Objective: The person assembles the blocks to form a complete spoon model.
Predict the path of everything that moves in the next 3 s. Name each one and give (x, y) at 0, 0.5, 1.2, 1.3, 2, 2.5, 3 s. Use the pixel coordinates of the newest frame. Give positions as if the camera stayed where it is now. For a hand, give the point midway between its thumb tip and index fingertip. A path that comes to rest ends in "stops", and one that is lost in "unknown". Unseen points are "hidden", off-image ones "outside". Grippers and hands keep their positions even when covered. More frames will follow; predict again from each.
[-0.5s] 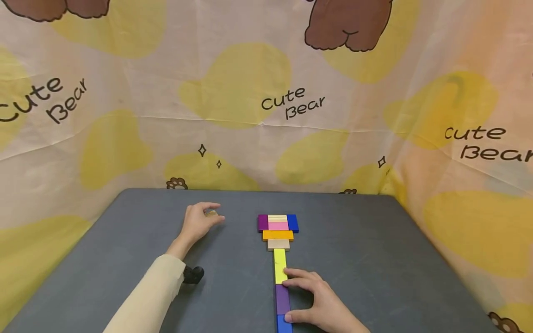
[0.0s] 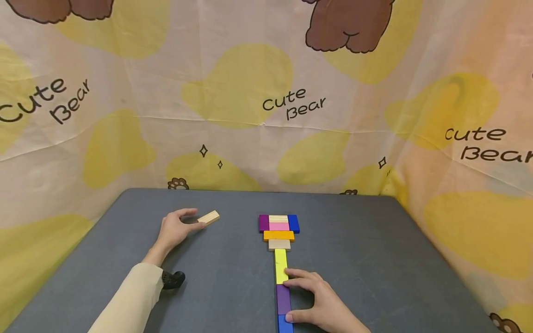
cream wooden block: (209, 217) (209, 218) (242, 206) (248, 205) (278, 204) (279, 210) hidden
left hand: (197, 217) (201, 221) (233, 209) (240, 208) (270, 206) (271, 209) unknown

